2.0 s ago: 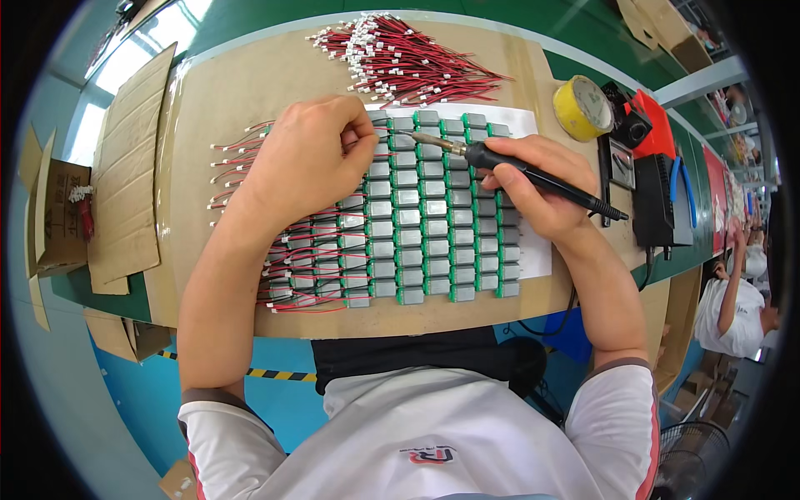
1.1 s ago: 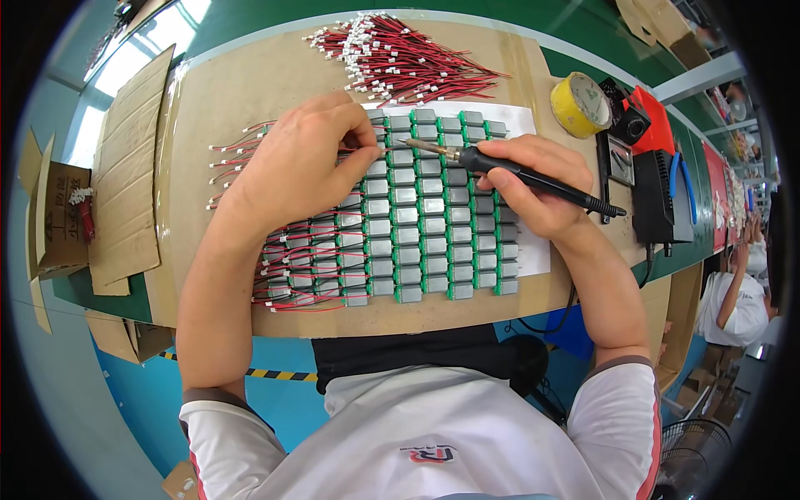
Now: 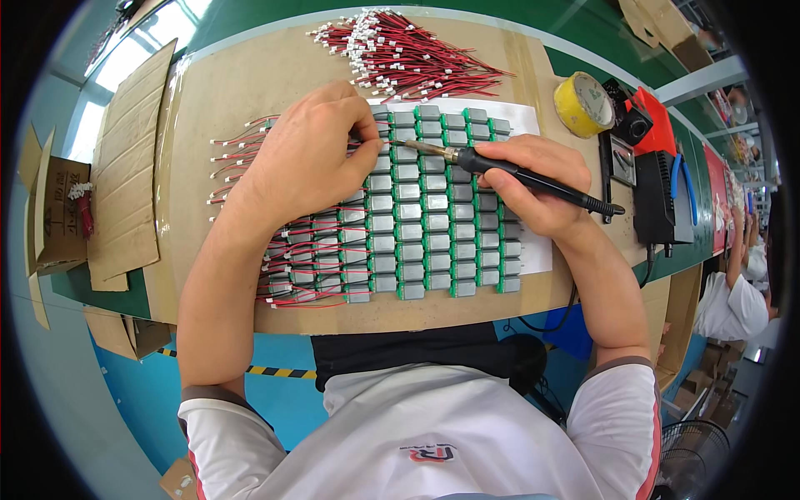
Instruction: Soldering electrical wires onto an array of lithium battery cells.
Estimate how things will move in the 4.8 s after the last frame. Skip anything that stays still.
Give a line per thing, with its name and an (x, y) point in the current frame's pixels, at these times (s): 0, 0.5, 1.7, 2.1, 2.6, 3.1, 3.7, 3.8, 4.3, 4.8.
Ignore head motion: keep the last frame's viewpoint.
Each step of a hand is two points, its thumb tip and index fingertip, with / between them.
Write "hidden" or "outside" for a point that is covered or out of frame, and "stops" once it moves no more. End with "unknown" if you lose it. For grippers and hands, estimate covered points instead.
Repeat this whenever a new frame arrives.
black soldering iron: (501, 167) (500, 168) (484, 57) (506, 85) (445, 135) (460, 128) (516, 123) (524, 149) (503, 172) (501, 172)
red and black wire with white plug: hidden hidden hidden (444, 82) (372, 151) (371, 148) (357, 134) (361, 136) (356, 144) (356, 146)
right hand: (491, 176)/(482, 144) (490, 176)/(481, 145) (461, 57)/(451, 37) (478, 96)/(475, 71) (430, 152)/(413, 129) (428, 155)/(421, 115) (491, 140)/(489, 84) (511, 156)/(502, 110) (492, 177)/(483, 150) (489, 177)/(481, 150)

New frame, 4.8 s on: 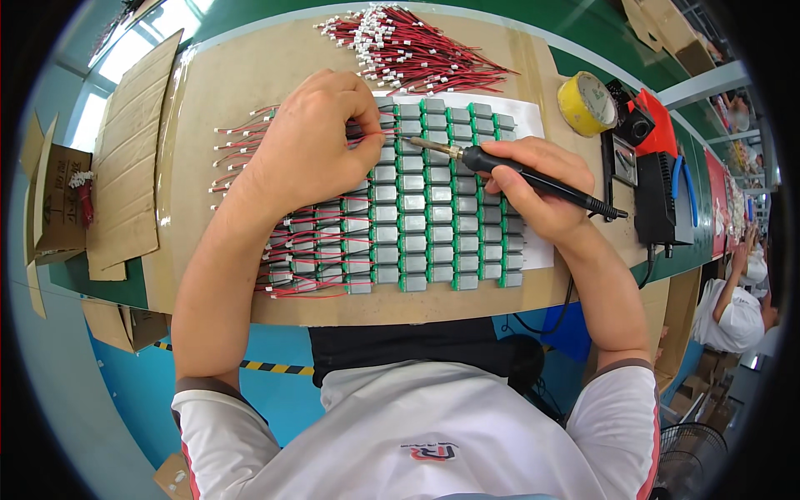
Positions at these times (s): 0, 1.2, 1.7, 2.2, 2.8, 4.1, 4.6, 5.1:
black soldering iron: (505, 166) (516, 169) (515, 175) (515, 173) (521, 175) (507, 181) (511, 181) (532, 81)
right hand: (494, 172)/(486, 144) (503, 172)/(496, 144) (502, 178)/(497, 149) (503, 177)/(496, 148) (507, 178)/(501, 149) (497, 189)/(491, 158) (500, 189)/(494, 159) (507, 93)/(500, 60)

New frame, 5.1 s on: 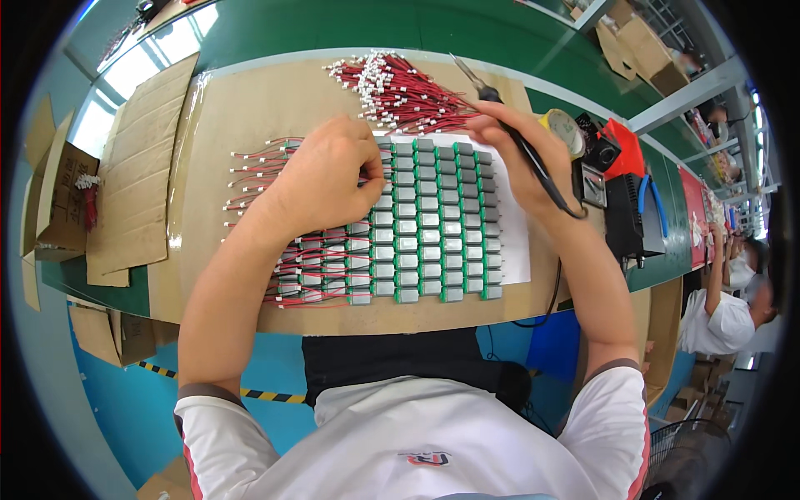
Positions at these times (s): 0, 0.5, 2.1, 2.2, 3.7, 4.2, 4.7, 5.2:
black soldering iron: (505, 121) (463, 98) (495, 183) (496, 186) (486, 217) (488, 216) (490, 220) (488, 222)
left hand: (372, 180)/(366, 175) (375, 177)/(369, 175) (377, 196)/(373, 188) (377, 194)/(374, 186) (368, 186)/(361, 182) stops
right hand: (484, 132)/(479, 105) (446, 103)/(437, 88) (468, 201)/(467, 152) (476, 205)/(476, 157) (474, 223)/(469, 197) (475, 221)/(472, 196) (479, 224)/(474, 199) (478, 227)/(474, 202)

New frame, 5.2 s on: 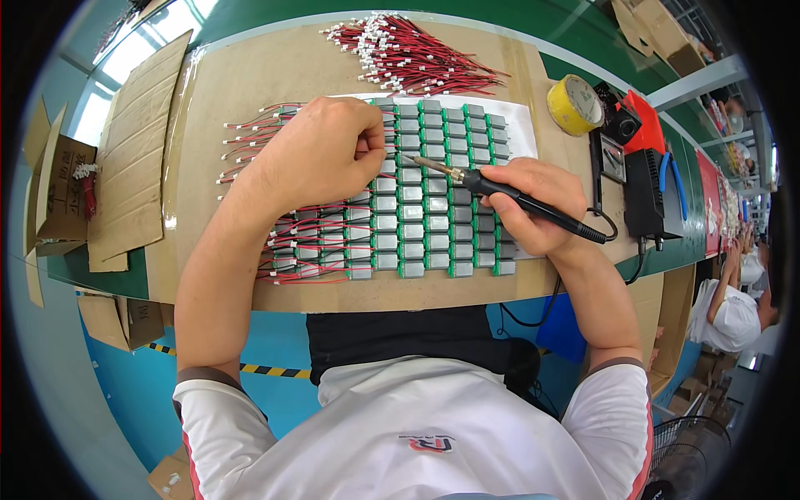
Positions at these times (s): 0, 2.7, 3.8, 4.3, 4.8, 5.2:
black soldering iron: (502, 191) (504, 195) (487, 56) (529, 65) (501, 123) (467, 143)
red and black wire with white plug: hidden hidden hidden (484, 61) (403, 143) (381, 169)
right hand: (491, 197)/(487, 169) (492, 202)/(486, 172) (469, 58)/(461, 40) (510, 66)/(508, 40) (464, 145)/(465, 104) (432, 174)/(430, 125)

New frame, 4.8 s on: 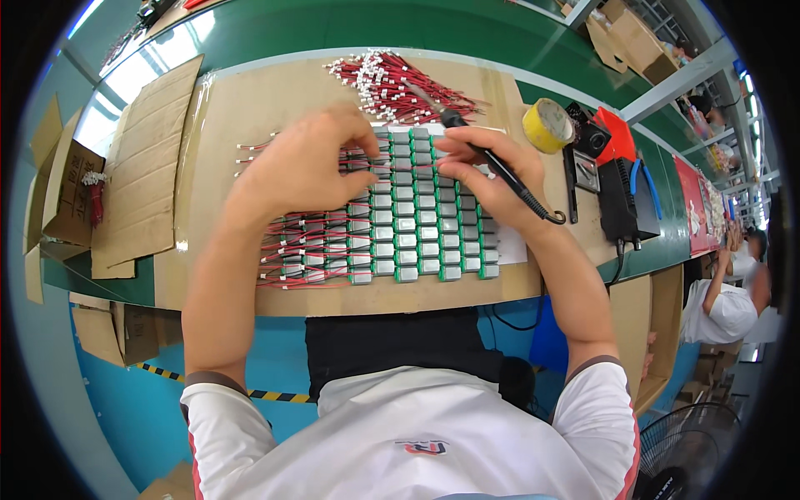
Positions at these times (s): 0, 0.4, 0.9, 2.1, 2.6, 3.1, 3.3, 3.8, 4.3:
black soldering iron: (479, 145) (450, 164) (455, 160) (486, 210) (481, 211) (481, 212) (480, 212) (487, 202) (436, 172)
red and black wire with white plug: (395, 166) (377, 188) (378, 167) (360, 185) stops
left hand: (369, 179)/(366, 159) (389, 202)/(394, 190) (397, 181)/(400, 170) (365, 188)/(360, 183) stops
right hand: (448, 166)/(447, 130) (421, 191)/(418, 149) (427, 181)/(422, 149) (475, 215)/(470, 192) (471, 217)/(465, 193) (473, 219)/(466, 194) (471, 219)/(465, 193) (474, 209)/(471, 180) (414, 190)/(404, 165)

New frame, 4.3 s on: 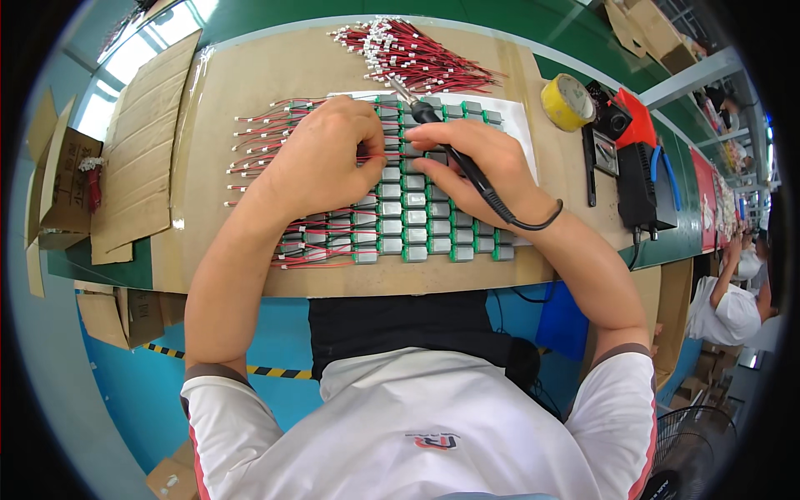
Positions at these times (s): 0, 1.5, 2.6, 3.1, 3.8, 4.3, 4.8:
black soldering iron: (450, 144) (503, 201) (497, 207) (517, 177) (479, 60) (523, 71) (472, 145)
red and black wire with white plug: hidden hidden hidden hidden hidden (469, 53) (400, 154)
left hand: (373, 158)/(370, 155) (379, 164)/(374, 160) (377, 166)/(370, 160) (378, 167)/(371, 161) (383, 167)/(377, 164) (383, 166)/(377, 163) (380, 149)/(381, 132)
right hand: (426, 162)/(415, 135) (492, 209)/(487, 182) (487, 213)/(482, 185) (505, 184)/(501, 151) (459, 62)/(453, 44) (494, 74)/(494, 49) (449, 162)/(436, 133)

